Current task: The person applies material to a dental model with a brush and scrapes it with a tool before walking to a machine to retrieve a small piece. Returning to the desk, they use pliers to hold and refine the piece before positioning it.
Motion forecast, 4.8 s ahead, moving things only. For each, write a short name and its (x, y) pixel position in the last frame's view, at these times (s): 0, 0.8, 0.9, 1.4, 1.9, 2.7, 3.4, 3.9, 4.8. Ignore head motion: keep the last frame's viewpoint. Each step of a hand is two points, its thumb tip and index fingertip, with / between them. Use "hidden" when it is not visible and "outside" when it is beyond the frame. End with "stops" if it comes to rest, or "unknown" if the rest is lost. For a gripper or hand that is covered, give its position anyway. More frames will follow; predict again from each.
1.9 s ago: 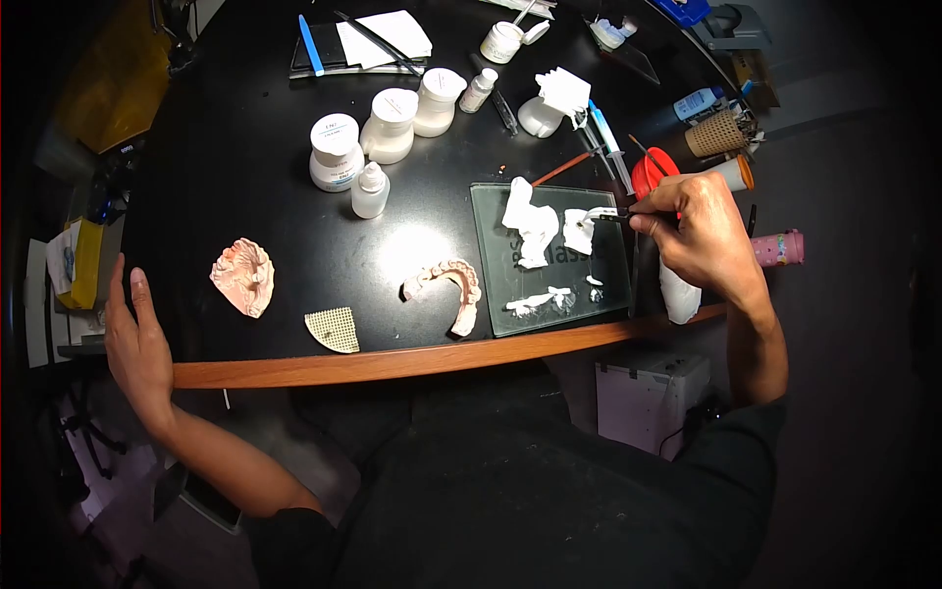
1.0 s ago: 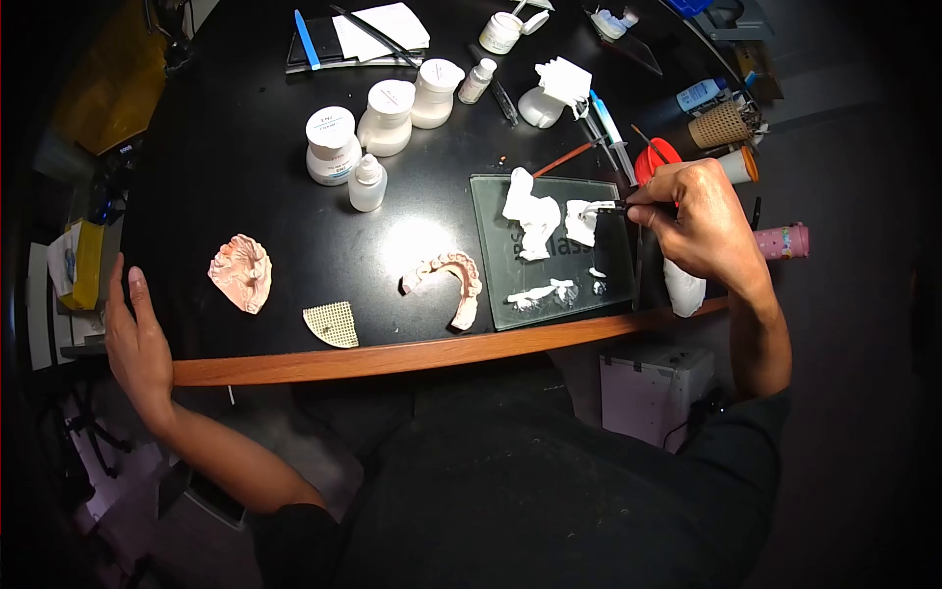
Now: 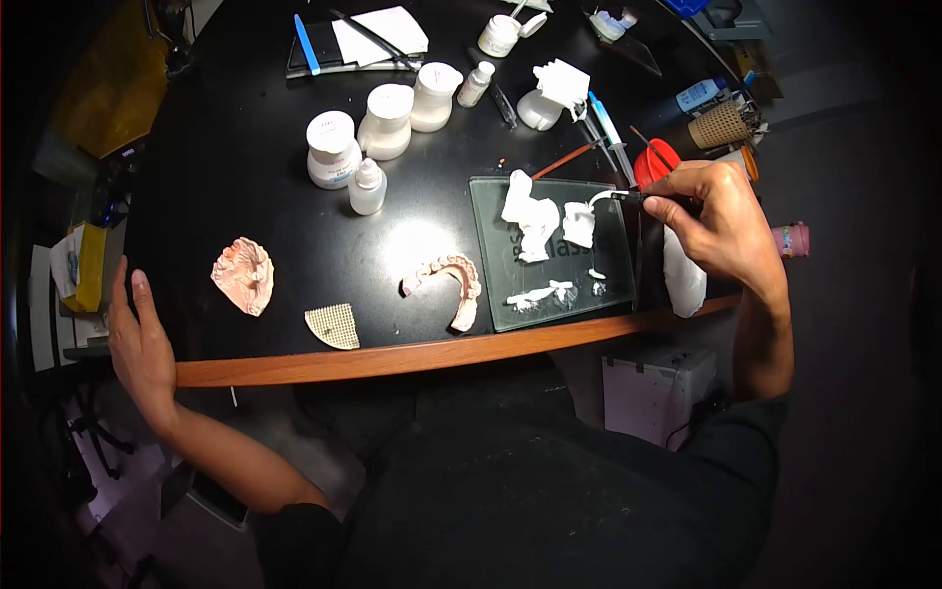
black pliers with curved white tips: (627, 196) (613, 207) (621, 210) (625, 240) (630, 245) (514, 142) (550, 160) (544, 184) (436, 209)
small white dental crown: (590, 205) (580, 176) (593, 168) (623, 179) (639, 173) (552, 149) (603, 141) (600, 142) (504, 141)
left hand: (137, 270)/(121, 259) (90, 348)/(81, 318) (146, 359)/(135, 314) (599, 272)/(612, 221) (632, 250)/(635, 216) (533, 159)/(541, 148) (551, 178)/(564, 136) (549, 189)/(573, 140) (464, 201)/(462, 147)
right hand: (657, 200)/(658, 196) (635, 209)/(606, 212) (641, 207)/(606, 213) (652, 231)/(608, 255) (647, 240)/(606, 267) (697, 184)/(700, 174) (698, 184)/(699, 175) (705, 183)/(706, 176) (702, 178)/(698, 163)

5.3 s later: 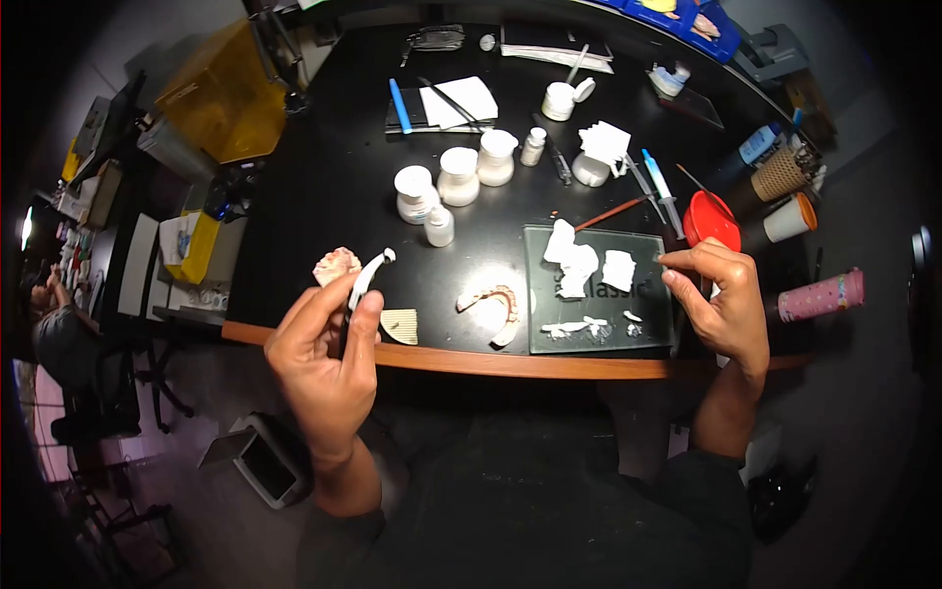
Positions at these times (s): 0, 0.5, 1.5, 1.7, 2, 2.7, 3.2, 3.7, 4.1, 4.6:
black pliers with curved white tips: (352, 305) (458, 306) (443, 306) (462, 290) (460, 284) (468, 279) (482, 246) (523, 227) (525, 245) (518, 251)
small white dental crown: (390, 255) (499, 267) (484, 258) (479, 244) (477, 241) (482, 236) (492, 205) (537, 189) (533, 204) (526, 214)
metal tweezers: (643, 186) (643, 186) (635, 169) (633, 170) (638, 164) (668, 140) (701, 126) (662, 220) (570, 249) (556, 251)
red-brown handled brush: (611, 212) (611, 212) (611, 212) (612, 222) (621, 235) (632, 224) (694, 226) stops
left hand: (374, 298)/(367, 273) (479, 303)/(474, 281) (467, 307)/(457, 269) (470, 301)/(467, 270) (463, 295)/(467, 267) (473, 289)/(478, 269) (485, 255)/(490, 237) (531, 236)/(534, 222) (529, 258)/(530, 235) (516, 265)/(522, 243)
right hand: (671, 277)/(669, 261) (716, 292)/(716, 288) (651, 191)/(655, 188) (650, 189)/(650, 182) (647, 182)/(652, 175) (684, 157)/(681, 139) (704, 147)/(695, 128) (677, 236)/(651, 240) (589, 261)/(585, 289) (586, 260)/(566, 301)

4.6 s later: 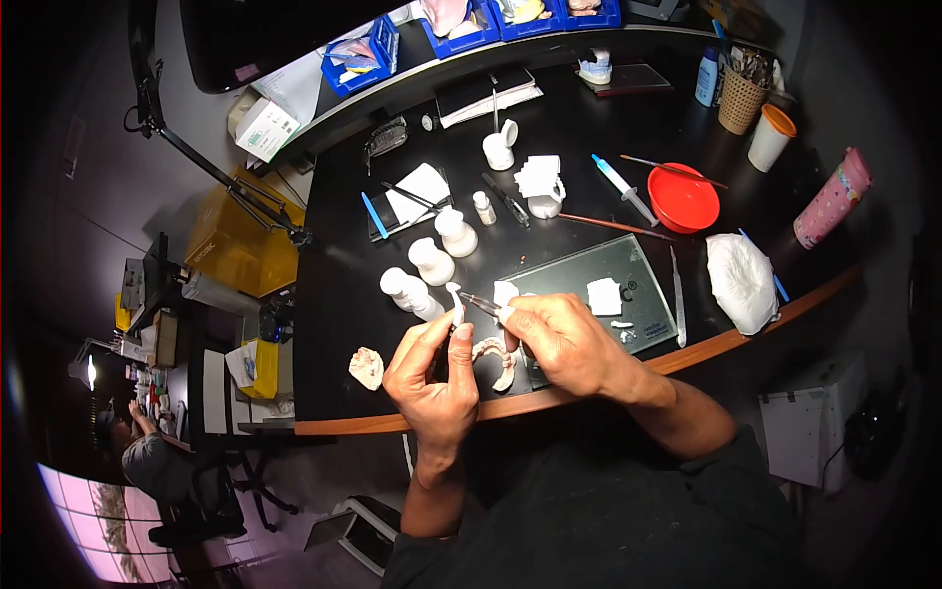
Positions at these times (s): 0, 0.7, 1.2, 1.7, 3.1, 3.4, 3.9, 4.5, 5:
black pliers with curved white tips: (458, 318) (460, 322) (461, 326) (459, 327) (470, 326) (476, 322) stops
small white dental crown: (453, 287) (457, 289) (458, 294) (455, 295) (468, 293) (473, 289) stops
left hand: (460, 329)/(458, 311) (468, 331)/(457, 312) (464, 333)/(457, 314) (463, 334)/(457, 315) (474, 331)/(466, 310) (481, 328)/(471, 306) stops

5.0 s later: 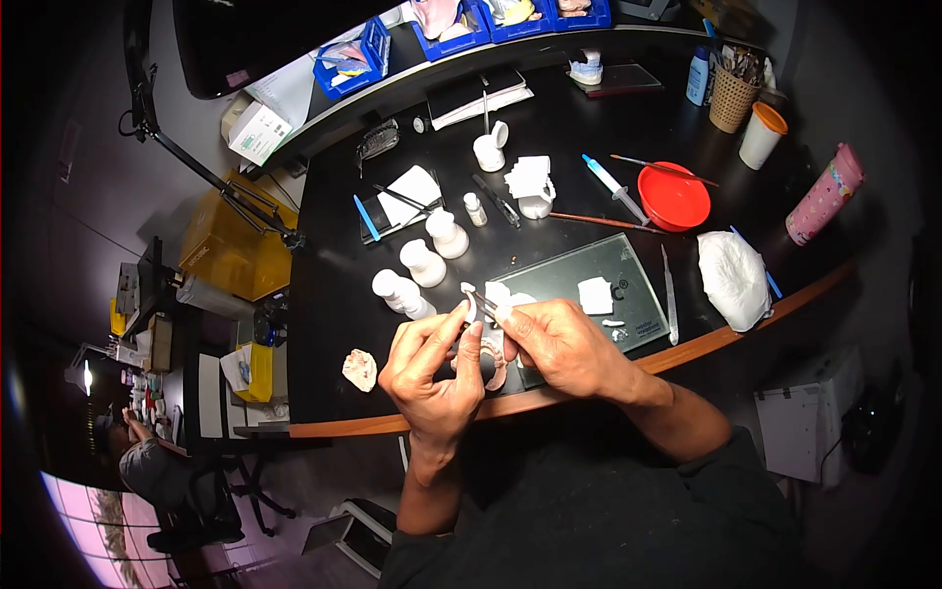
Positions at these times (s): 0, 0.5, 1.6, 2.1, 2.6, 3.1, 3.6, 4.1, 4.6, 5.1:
black pliers with curved white tips: (469, 320) (471, 320) (473, 319) (476, 322) (480, 325) (484, 326) stops
small white dental crown: (468, 287) (469, 289) (473, 287) (476, 287) (481, 287) (489, 287) (495, 288) stops
metal tweezers: (492, 308) (493, 311) (495, 308) (500, 306) (503, 305) (509, 305) (514, 306) stops
left hand: (473, 327)/(464, 302) (475, 328)/(467, 304) (476, 327)/(467, 302) (468, 338)/(472, 306) (470, 343)/(478, 307) (470, 344)/(483, 307) stops
right hand: (503, 315)/(514, 354) (509, 314)/(518, 358) (504, 313)/(515, 355) (509, 313)/(517, 354) (514, 310)/(526, 355) (520, 312)/(532, 353) (525, 311)/(537, 354) stops

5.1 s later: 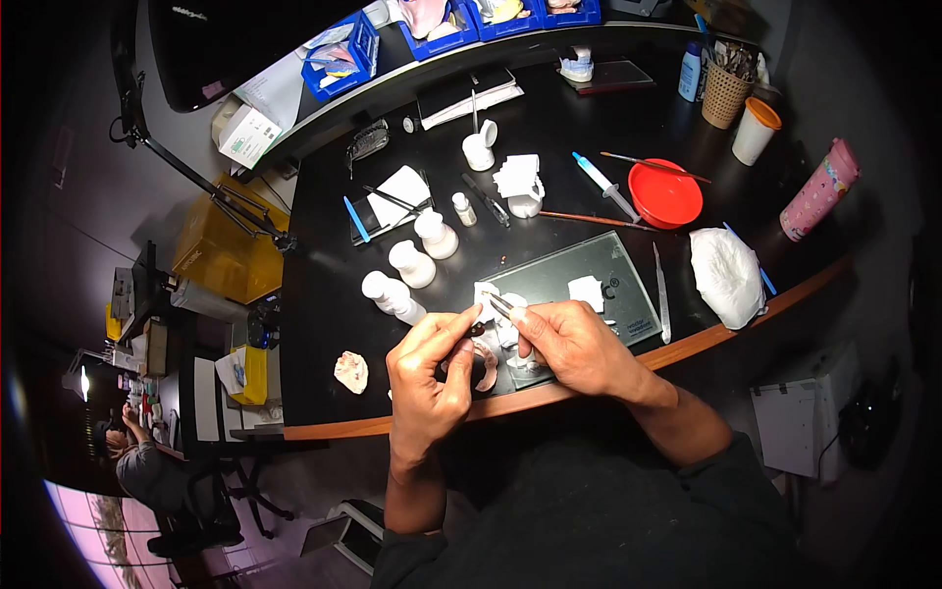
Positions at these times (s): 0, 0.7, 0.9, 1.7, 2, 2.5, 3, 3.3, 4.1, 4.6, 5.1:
black pliers with curved white tips: (478, 327) (478, 327) (478, 327) (477, 328) (473, 326) (482, 320) (465, 326) (431, 328) (421, 323) (422, 319) (451, 325)
small white dental crown: (486, 289) (485, 289) (485, 289) (484, 291) (482, 290) (493, 281) (478, 272) (424, 286) (392, 297) (392, 294) (407, 279)
metal tweezers: (505, 306) (506, 309) (506, 309) (506, 313) (529, 314) (625, 259) (579, 290) (498, 331) (513, 312) (516, 312) (527, 311)
left hand: (464, 343)/(477, 307) (464, 344)/(476, 308) (463, 344)/(477, 308) (463, 345)/(475, 308) (460, 345)/(471, 307) (470, 339)/(487, 306) (451, 333)/(473, 301) (417, 341)/(446, 320) (414, 337)/(422, 320) (413, 336)/(423, 308) (437, 333)/(447, 293)
right hand: (515, 314)/(530, 354) (519, 313)/(529, 355) (523, 317)/(532, 355) (528, 319)/(529, 355) (551, 325)/(551, 338) (639, 267)/(640, 264) (596, 303)/(591, 308) (520, 342)/(528, 358) (535, 332)/(540, 337) (537, 332)/(539, 335) (545, 332)/(546, 329)

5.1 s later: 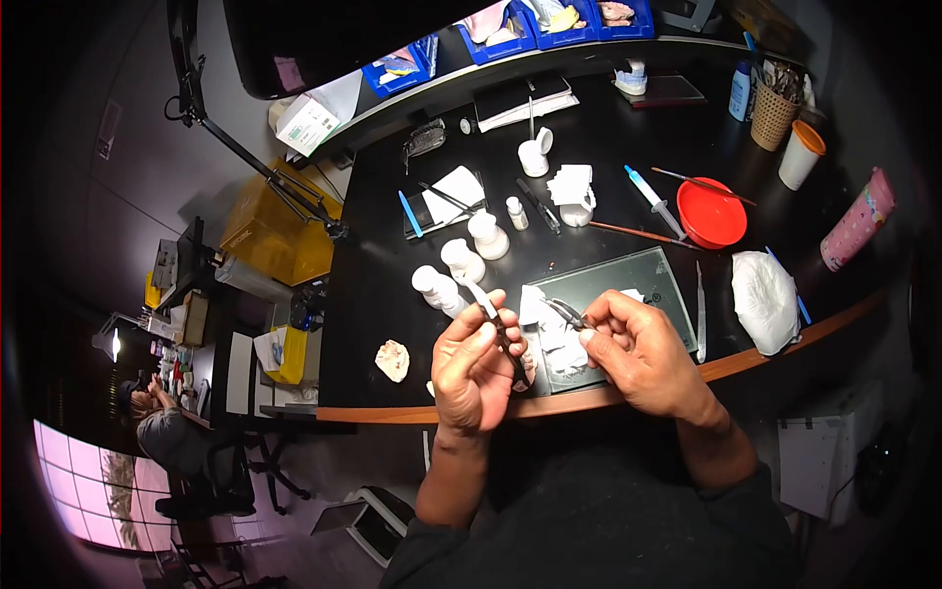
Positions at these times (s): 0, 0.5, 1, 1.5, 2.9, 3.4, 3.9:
black pliers with curved white tips: (497, 322) (502, 317) (504, 318) (505, 319) (491, 336) (473, 313) (457, 321)
small white dental crown: (459, 275) (476, 276) (480, 275) (481, 275) (485, 277) (450, 283) (439, 293)
metal tweezers: (571, 317) (578, 317) (575, 317) (571, 318) (537, 318) (513, 343) (491, 353)
left hand: (483, 329)/(496, 292) (504, 336)/(503, 303) (504, 337)/(503, 305) (503, 335)/(506, 306) (473, 341)/(494, 311) (456, 324)/(480, 293) (444, 339)/(479, 309)
right hand: (586, 338)/(587, 335) (590, 337)/(594, 334) (589, 340)/(593, 336) (588, 339)/(590, 338) (556, 333)/(552, 352) (530, 335)/(516, 368) (498, 335)/(487, 373)

